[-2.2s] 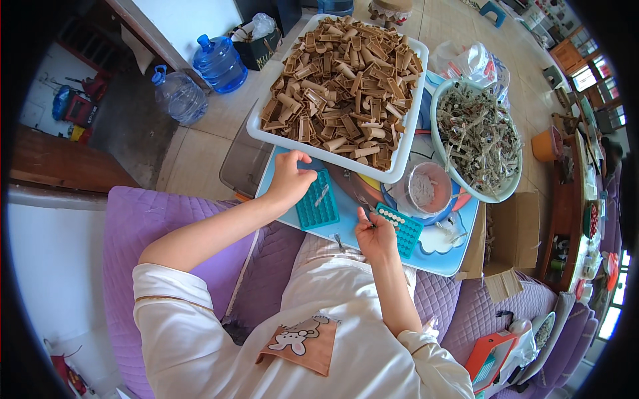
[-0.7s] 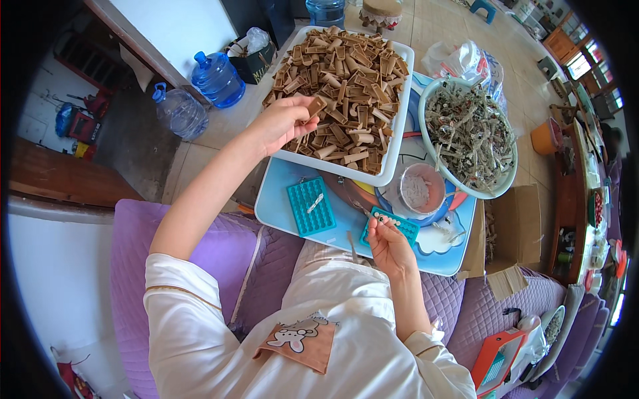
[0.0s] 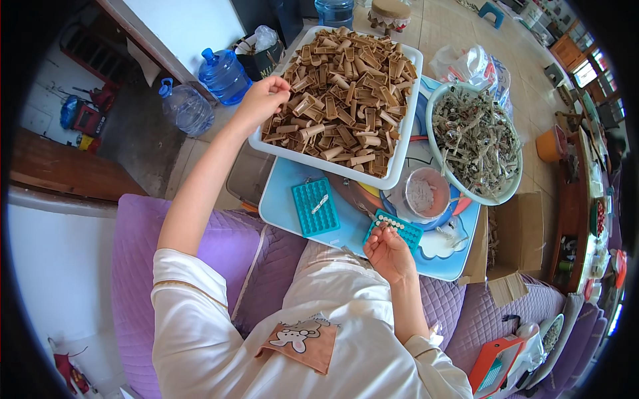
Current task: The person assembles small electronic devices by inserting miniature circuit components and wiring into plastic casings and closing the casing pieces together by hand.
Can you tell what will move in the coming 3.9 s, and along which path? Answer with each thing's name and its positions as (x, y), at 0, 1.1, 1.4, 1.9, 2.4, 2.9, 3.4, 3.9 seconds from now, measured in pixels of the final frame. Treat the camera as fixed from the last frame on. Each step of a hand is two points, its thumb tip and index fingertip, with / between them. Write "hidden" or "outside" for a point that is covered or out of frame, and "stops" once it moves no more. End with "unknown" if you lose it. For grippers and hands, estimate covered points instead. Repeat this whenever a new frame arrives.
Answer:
brown plastic casing half with battery slots: hidden hidden (314, 109) (357, 223) (361, 228) (346, 216) (348, 217) (338, 198)
small LED circuit component: (373, 217) (375, 219) (377, 220) (369, 220) (370, 222) (358, 221) (352, 222) (338, 200)
left hand: (288, 96)/(292, 92) (317, 112)/(321, 110) (316, 116)/(318, 115) (350, 240)/(362, 229) (359, 242)/(363, 229) (343, 211)/(353, 201) (345, 227)/(355, 207) (334, 199)/(344, 181)
right hand: (387, 228)/(386, 228) (393, 227)/(389, 228) (395, 228)/(396, 231) (365, 226)/(370, 226) (367, 230)/(374, 229) (359, 227)/(367, 225) (354, 230)/(362, 229) (344, 221)/(343, 206)

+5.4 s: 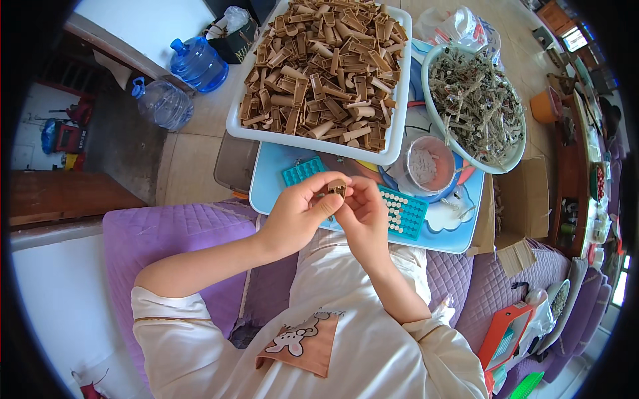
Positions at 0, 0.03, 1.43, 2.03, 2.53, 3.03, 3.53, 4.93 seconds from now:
brown plastic casing half with battery slots: (336, 190) (337, 191) (346, 220) (347, 218) (345, 209) (342, 220) (340, 224) (352, 239)
small LED circuit component: (337, 192) (338, 193) (348, 214) (348, 213) (346, 203) (344, 209) (342, 214) (354, 235)
silver button battery: hidden hidden (398, 208) (363, 236) (365, 218) hidden hidden hidden
silver button battery: hidden hidden hidden hidden hidden hidden (402, 219) (361, 237)
left hand: (339, 193)/(347, 179) (340, 197)/(348, 183) (348, 219)/(358, 201) (349, 221)/(357, 197) (346, 213)/(355, 188) (346, 217)/(357, 201) (343, 222)/(356, 208) (356, 247)/(365, 229)
right hand: (336, 202)/(345, 183) (333, 202)/(343, 184) (398, 210)/(407, 202) (359, 234)/(369, 239) (361, 221)/(384, 224) (424, 208)/(429, 196) (405, 230)/(410, 215) (361, 244)/(375, 236)

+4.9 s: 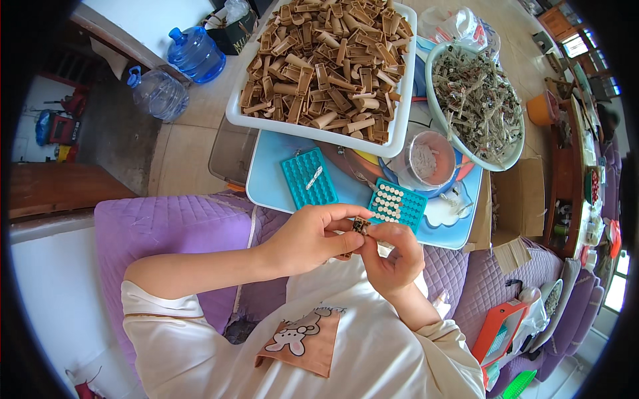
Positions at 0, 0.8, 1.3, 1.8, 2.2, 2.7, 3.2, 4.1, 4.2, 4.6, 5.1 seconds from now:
brown plastic casing half with battery slots: (356, 230) (345, 217) (338, 224) (343, 226) (353, 225) (356, 226) (356, 225) (348, 230) (348, 229) (355, 218) (347, 203)
small LED circuit component: (358, 226) (347, 216) (342, 218) (347, 220) (353, 222) (357, 222) (356, 223) (349, 231) (349, 228) (356, 217) (348, 201)
silver button battery: hidden hidden (398, 202) (385, 212) (364, 222) (365, 231) (365, 228) hidden hidden hidden hidden
left hand: (361, 239)/(369, 221) (347, 225)/(359, 222) (340, 224)/(353, 218) (347, 225)/(357, 215) (356, 234)/(366, 215) (355, 235)/(364, 215) (355, 235)/(364, 215) (354, 241)/(359, 229) (355, 238)/(359, 228) (356, 228)/(365, 217) (349, 217)/(359, 198)
right hand: (365, 236)/(381, 228) (414, 202)/(413, 195) (400, 207)/(403, 202) (388, 217)/(395, 210) (368, 224)/(377, 221) (363, 233)/(374, 232) (366, 230)/(375, 230) (357, 236)/(363, 204) (359, 234)/(361, 199) (407, 109)/(408, 102) (379, 54)/(396, 50)

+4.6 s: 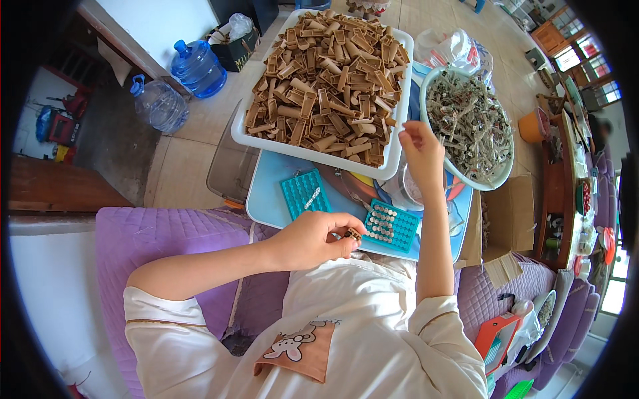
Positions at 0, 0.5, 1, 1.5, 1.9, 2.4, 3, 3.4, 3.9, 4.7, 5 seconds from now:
brown plastic casing half with battery slots: (351, 235) (344, 222) (341, 222) (341, 207) (342, 199) (341, 205) (338, 223) (354, 219) (345, 211) (332, 196) (337, 203)
brown plastic casing cover: hidden (389, 76) (393, 125) (398, 167) (369, 203) (351, 207) (346, 225) (359, 220) (347, 212) (334, 198) (339, 204)
small LED circuit component: (352, 234) (345, 220) (343, 215) (342, 199) (344, 199) hidden hidden hidden hidden hidden hidden
left hand: (352, 245)/(360, 235) (346, 235)/(355, 217) (349, 225)/(355, 216) (338, 197)/(351, 189) (339, 206)/(344, 180) (343, 221)/(351, 190) (348, 239)/(352, 214) (351, 222)/(369, 203) (338, 199)/(353, 191) (323, 183)/(340, 179) (328, 188)/(342, 185)
right hand: (401, 134)/(402, 127) (376, 80)/(392, 76) (402, 123)/(401, 117) (400, 178)/(404, 171) (369, 219)/(362, 202) (342, 222)/(348, 202) (312, 241)/(311, 235) (351, 247)/(326, 242) (427, 180)/(425, 175) (420, 176)/(420, 174) (424, 180)/(425, 179)

